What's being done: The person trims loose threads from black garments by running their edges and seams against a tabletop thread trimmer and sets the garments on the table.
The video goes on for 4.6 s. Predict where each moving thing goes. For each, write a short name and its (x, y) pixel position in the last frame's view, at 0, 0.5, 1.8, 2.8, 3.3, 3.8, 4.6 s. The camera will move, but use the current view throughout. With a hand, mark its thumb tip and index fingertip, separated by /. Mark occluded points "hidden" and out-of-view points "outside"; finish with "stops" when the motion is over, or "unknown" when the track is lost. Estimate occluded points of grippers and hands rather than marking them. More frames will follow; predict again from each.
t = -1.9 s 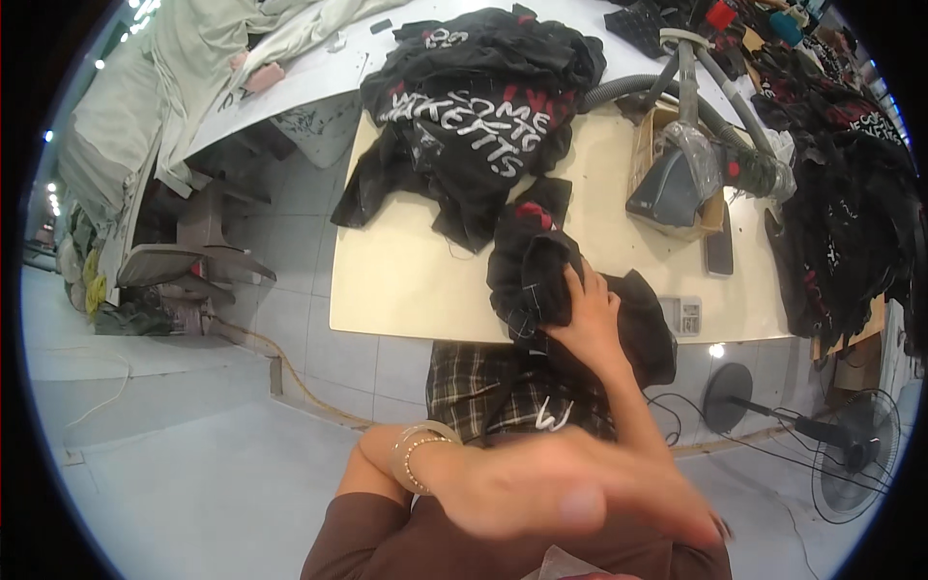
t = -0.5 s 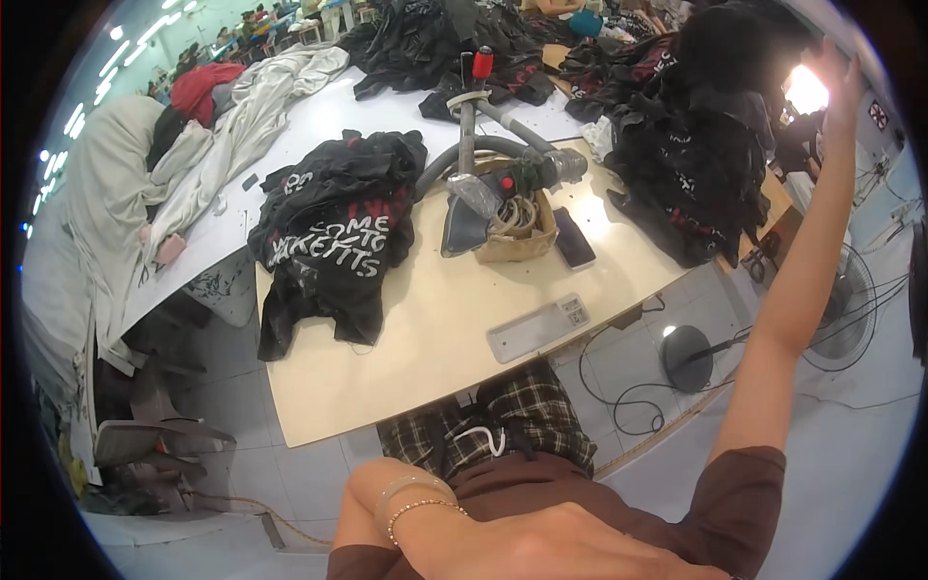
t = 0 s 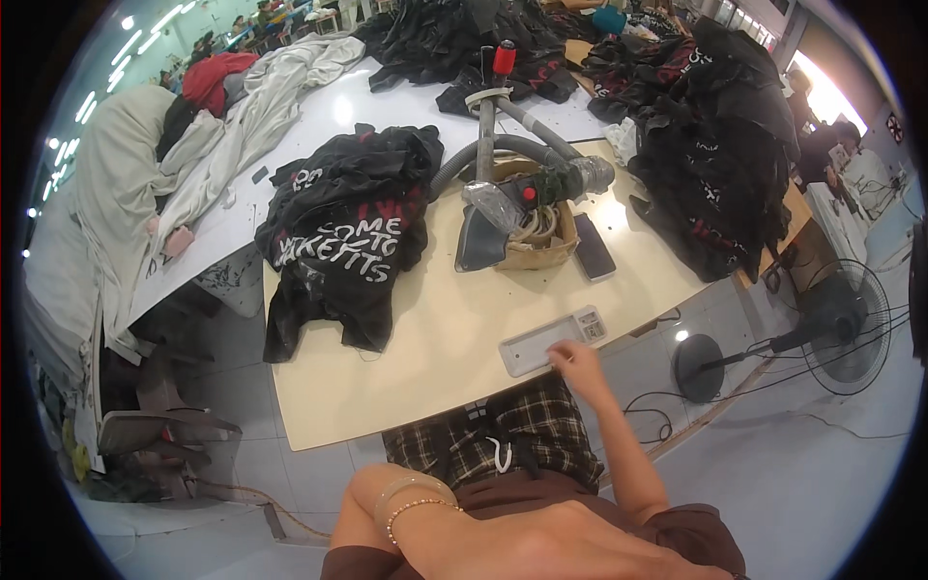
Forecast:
black garment with red and white lettering: (355, 164) (355, 164) (355, 164) (280, 106) (172, 302) (250, 353) (464, 386)
left hand: outside (480, 551)/(564, 535) (453, 466)/(477, 493) (144, 53)/(146, 48) unknown
right hand: (552, 352)/(552, 349) (510, 356)/(515, 357) (513, 357)/(518, 359) (489, 360)/(491, 355) (293, 325)/(286, 284) (439, 341)/(392, 311) (502, 322)/(507, 316)

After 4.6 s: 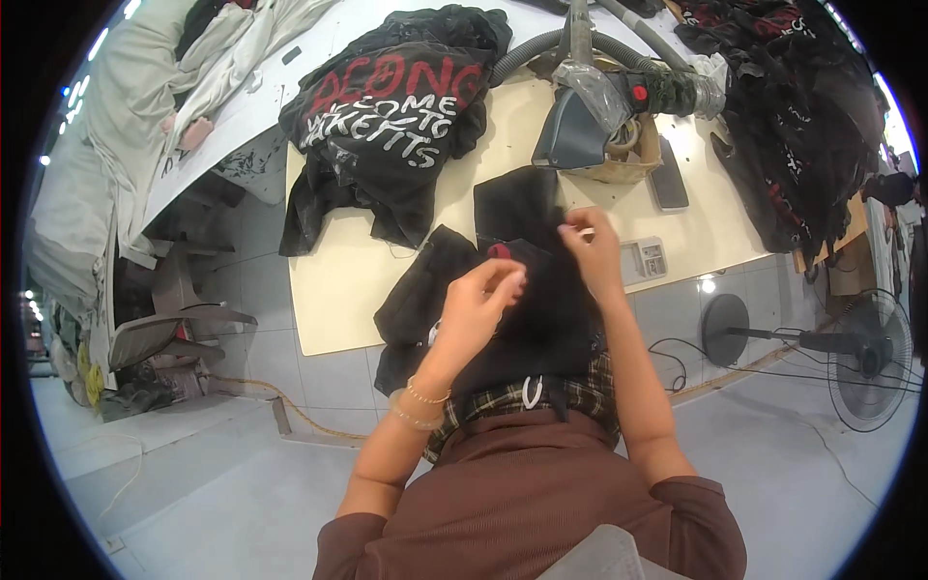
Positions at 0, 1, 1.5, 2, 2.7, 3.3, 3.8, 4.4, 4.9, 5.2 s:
black garment with red and white lettering: (508, 297) (495, 317) (518, 313) (521, 312) (524, 301) stops
left hand: (519, 277)/(523, 273) (498, 267)/(463, 215) (530, 249)/(536, 231) (536, 257)/(530, 227) (529, 189)/(514, 186) (535, 182)/(515, 191) (547, 186)/(534, 189) (541, 205)/(542, 207) (545, 206)/(541, 212) (546, 209)/(540, 216)
right hand: (563, 232)/(569, 227) (541, 266)/(539, 271) (565, 270)/(552, 239) (579, 247)/(583, 231) (556, 188)/(577, 199) (589, 189)/(575, 181) (602, 191)/(589, 181) (578, 205)/(595, 185) (598, 183)/(588, 187) (575, 192)/(573, 194)

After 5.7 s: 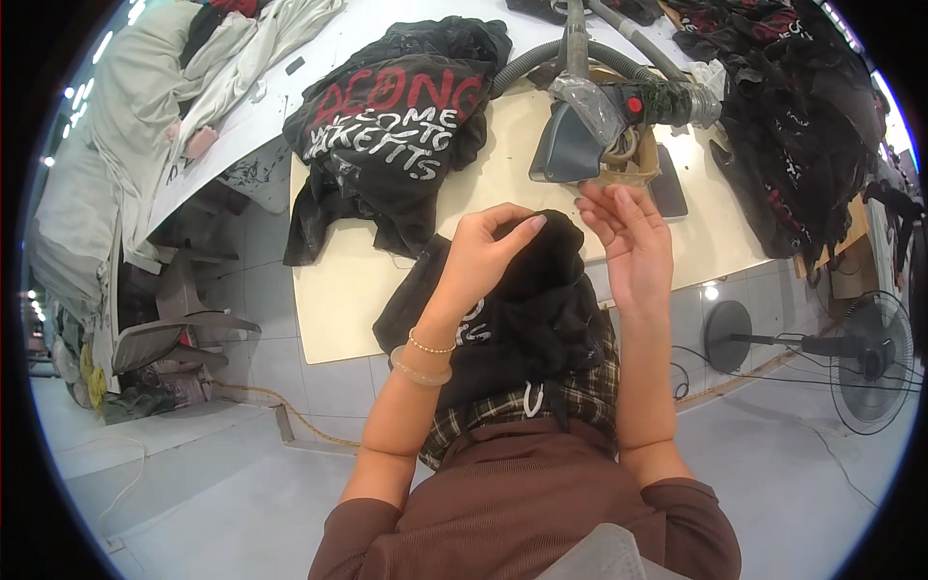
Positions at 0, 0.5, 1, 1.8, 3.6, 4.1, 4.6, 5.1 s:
black garment with red and white lettering: (510, 316) (514, 317) (515, 316) (508, 316) (509, 324) (516, 317) (521, 307) (528, 298)
left hand: (539, 223)/(534, 230) (552, 248)/(543, 229) (549, 259)/(539, 240) (533, 260)/(530, 264) (515, 273)/(516, 254) (543, 265)/(540, 265) (521, 244)/(524, 228) (517, 212)/(513, 202)
right hand: (625, 189)/(609, 187) (571, 195)/(565, 198) (560, 223)/(562, 217) (646, 531)/(564, 522) (550, 275)/(560, 266) (556, 254)/(557, 242) (583, 239)/(601, 238) (570, 215)/(599, 220)

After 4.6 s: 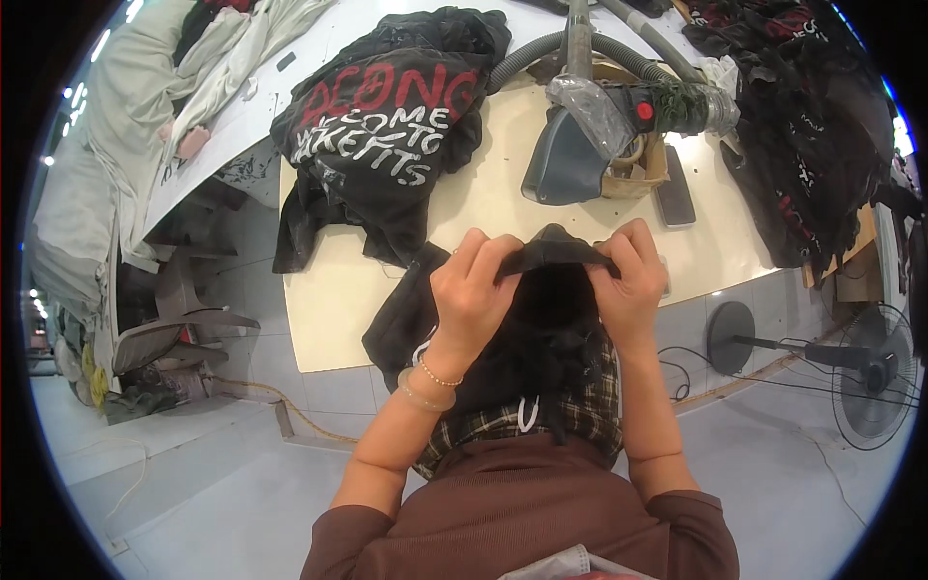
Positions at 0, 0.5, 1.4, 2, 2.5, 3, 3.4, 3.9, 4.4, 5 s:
black garment with red and white lettering: (510, 331) (518, 321) (517, 320) (520, 320) (506, 325) (506, 317) (499, 313) (499, 313) (503, 322) (505, 310)
left hand: (512, 260)/(515, 245) (509, 226)/(503, 217) (514, 220)/(507, 211) (512, 220)/(498, 226) (522, 247)/(534, 263) (557, 530)/(598, 504) (559, 462)/(563, 465) (561, 552)/(562, 548) (394, 274)/(387, 273) (297, 297)/(281, 300)
right hand: (580, 254)/(599, 255) (566, 228)/(598, 236) (571, 225)/(605, 239) (561, 222)/(595, 233) (586, 233)/(583, 260) (708, 231)/(675, 274) (674, 243)/(665, 277) (650, 254)/(649, 279) (660, 257)/(657, 260) (717, 277)/(708, 275)

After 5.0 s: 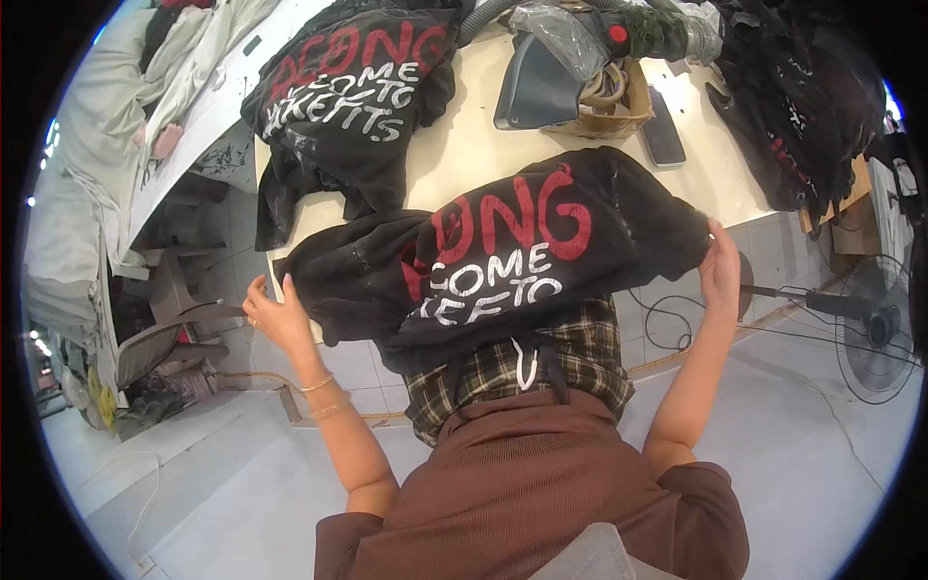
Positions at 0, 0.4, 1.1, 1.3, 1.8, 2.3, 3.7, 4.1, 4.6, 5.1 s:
black garment with red and white lettering: (493, 261) (500, 268) (489, 292) (521, 282) (480, 274) (476, 273) stops
left hand: (282, 274)/(267, 279) (470, 322)/(463, 313) (549, 295)/(558, 248) (496, 280)/(510, 247) (447, 256)/(439, 253) (465, 241)/(460, 246) (514, 260)/(513, 232) (525, 271)/(516, 233) (509, 229)/(503, 211) (508, 236)/(503, 218)
right hand: (713, 219)/(703, 216) (672, 281)/(670, 281) (686, 254)/(696, 243) (780, 267)/(797, 261) (630, 213)/(631, 208) (651, 210)/(650, 206) (561, 245)/(544, 245) (571, 225)/(563, 213) (529, 231)/(531, 219) (519, 240)/(529, 215)

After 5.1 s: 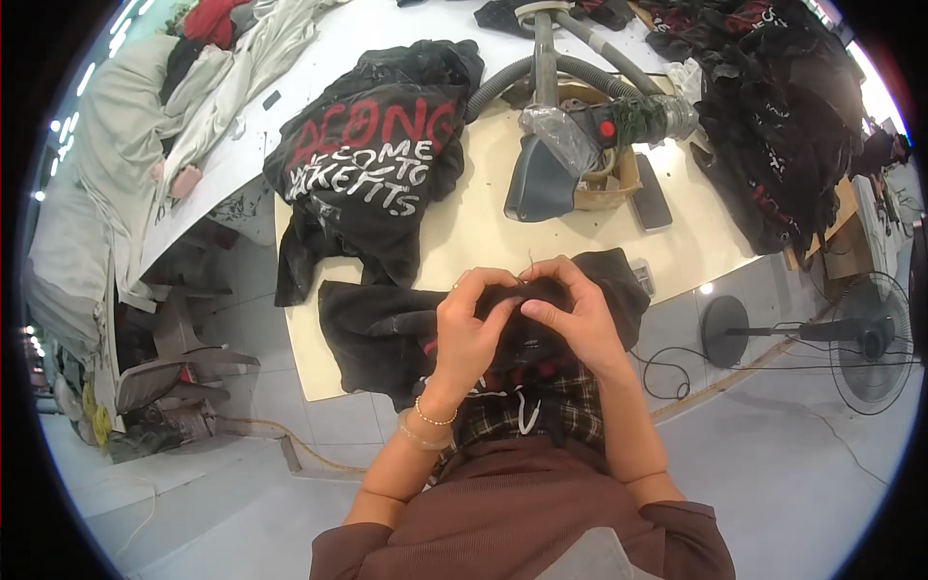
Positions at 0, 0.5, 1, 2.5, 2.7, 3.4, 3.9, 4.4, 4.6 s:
left hand: (513, 300)/(509, 284) (529, 303)/(522, 291) (526, 292)/(524, 276) (509, 233)/(495, 221) (515, 233)/(501, 222) (520, 259)/(505, 235) (507, 289)/(505, 278) (521, 284)/(523, 280) (513, 277)/(514, 276)
right hand: (523, 303)/(531, 281) (547, 262)/(552, 263) (529, 255)/(535, 253) (527, 234)/(534, 237) (532, 234)/(539, 238) (547, 238)/(550, 244) (555, 273)/(554, 266) (568, 235)/(565, 246) (528, 274)/(538, 276)

